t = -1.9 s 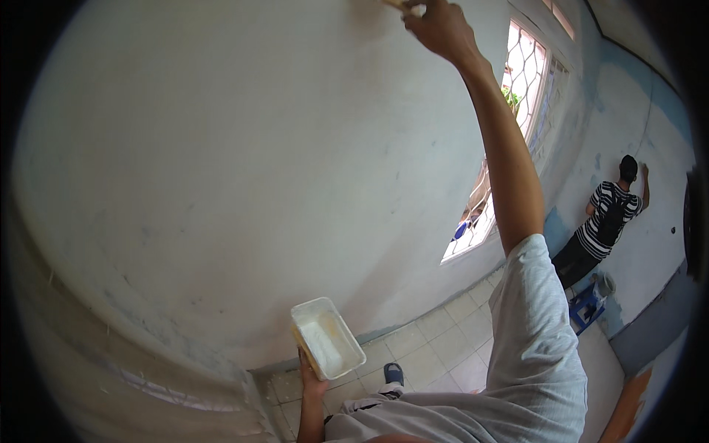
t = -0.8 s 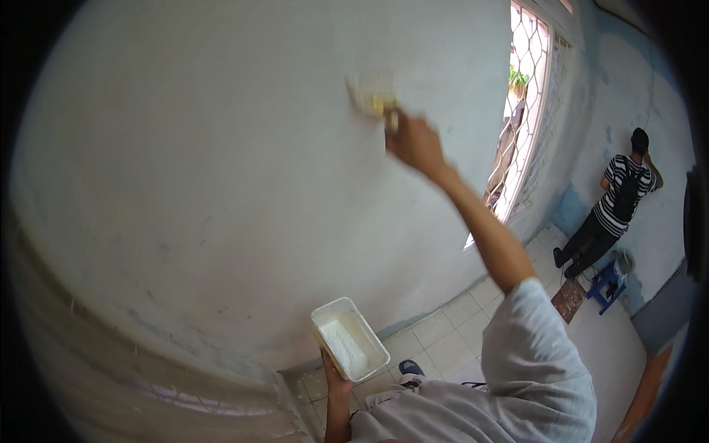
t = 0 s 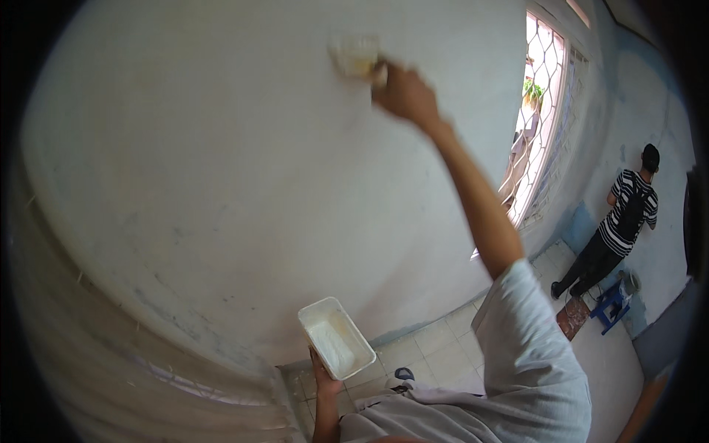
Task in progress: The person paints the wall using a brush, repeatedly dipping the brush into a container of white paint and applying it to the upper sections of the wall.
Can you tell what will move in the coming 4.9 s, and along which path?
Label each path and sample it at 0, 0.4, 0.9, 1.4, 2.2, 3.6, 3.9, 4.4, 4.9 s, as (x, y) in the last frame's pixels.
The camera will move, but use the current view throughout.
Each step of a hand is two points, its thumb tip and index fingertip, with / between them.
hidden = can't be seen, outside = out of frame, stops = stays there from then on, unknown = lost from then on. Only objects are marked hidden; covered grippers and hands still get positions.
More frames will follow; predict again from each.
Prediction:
rectangular plastic paint container: (337, 338) (333, 354) (364, 352) (365, 364) (432, 366) (466, 341) (465, 334) (465, 329) (470, 332)
wide paintbrush with wooden handle: (363, 65) (385, 242) (444, 35) (432, 327) (495, 336) (507, 325) (503, 306) (502, 321) (508, 303)
left hand: (310, 348)/(324, 336) (309, 364)/(323, 350) (335, 363)/(347, 350) (336, 382)/(345, 364) (409, 388)/(411, 364) (443, 350)/(450, 334) (445, 343)/(450, 327) stops
right hand: (381, 95)/(383, 70) (402, 245)/(404, 236) (459, 64)/(461, 52) (449, 341)/(440, 326) (521, 326)/(505, 320) (518, 319)/(511, 317) (519, 305)/(512, 304) (511, 312)/(503, 312) (523, 296)/(515, 294)

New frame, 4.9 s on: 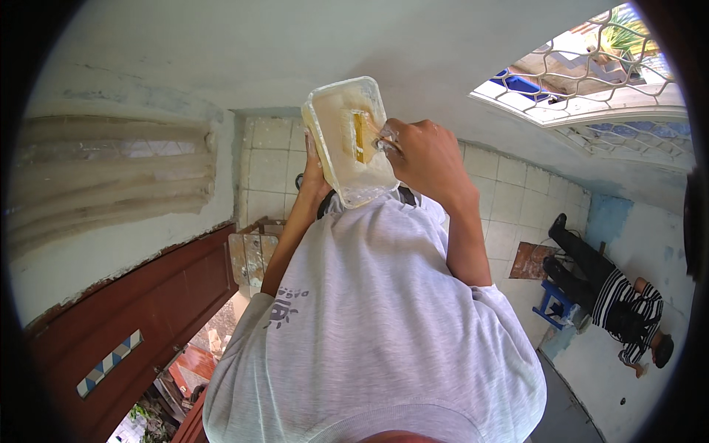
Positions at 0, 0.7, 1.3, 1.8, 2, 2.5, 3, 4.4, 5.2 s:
rectangular plastic paint container: (350, 141) (350, 132) (346, 133) (342, 137) (337, 136) (320, 123) (330, 134) (325, 128) (309, 120)
wide paintbrush with wooden handle: (367, 137) (370, 153) (366, 151) (352, 129) (336, 140) (343, 133) (376, 139) (358, 128) (367, 115)
left hand: (307, 130)/(338, 121) (312, 129)/(346, 122) (308, 131)/(341, 123) (298, 130)/(326, 120) (294, 128)/(324, 119) (283, 122)/(322, 111) (286, 127)/(316, 116) (291, 122)/(325, 112) (280, 127)/(308, 114)
right hand: (398, 150)/(394, 136) (397, 162)/(398, 154) (393, 161)/(387, 136) (376, 143)/(373, 130) (363, 150)/(360, 139) (382, 148)/(377, 131) (409, 175)/(406, 144) (397, 155)/(397, 125) (388, 152)/(382, 129)

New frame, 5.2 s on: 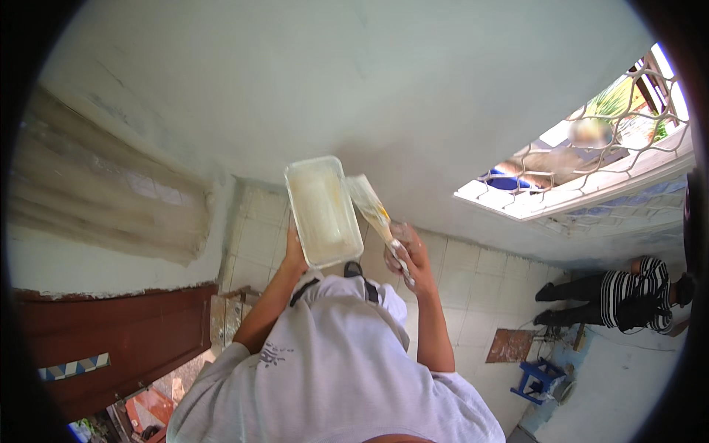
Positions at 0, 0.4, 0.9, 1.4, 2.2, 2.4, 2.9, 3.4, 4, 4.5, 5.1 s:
rectangular plastic paint container: (323, 212) (292, 211) (273, 218) (257, 212) (248, 205) (250, 208) (252, 219) (251, 230) (244, 232) (247, 209) (259, 205)
wide paintbrush with wooden handle: (378, 216) (364, 172) hidden (337, 57) (325, 38) (315, 73) hidden (296, 107) hidden (342, 13) (379, 43)
left hand: (298, 213)/(323, 206) (265, 214)/(288, 204) (246, 217)/(271, 205) (232, 212)/(255, 200) (223, 205)/(243, 191) (221, 202)/(243, 191) (217, 220)/(240, 208) (220, 224)/(245, 213) (224, 231)/(242, 218) (230, 221)/(246, 209) (240, 211)/(257, 198)
right hand: (392, 247)/(388, 228) (377, 208)/(368, 192) unknown

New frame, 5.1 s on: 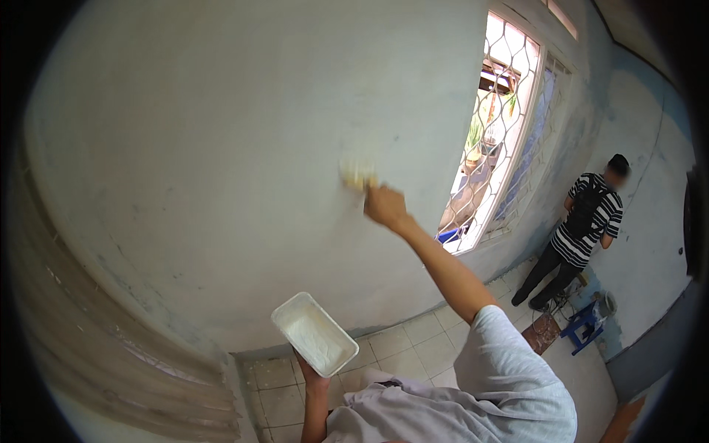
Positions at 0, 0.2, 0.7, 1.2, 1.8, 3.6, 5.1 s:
rectangular plastic paint container: (315, 334) (319, 331) (320, 333) (303, 356) hidden (385, 354) (374, 354)
wide paintbrush with wooden handle: (362, 181) (365, 192) (352, 76) (368, 284) (419, 283) (398, 318) (404, 338)
left hand: (303, 346)/(308, 332) (300, 341)/(309, 325) (299, 345)/(304, 329) (281, 363)/(294, 351) unknown
right hand: (372, 197)/(371, 179) (375, 191)/(379, 183) (352, 105)/(353, 86) (382, 301)/(378, 291) (447, 290)/(432, 273) (420, 320)/(413, 316) (416, 331)/(410, 329)

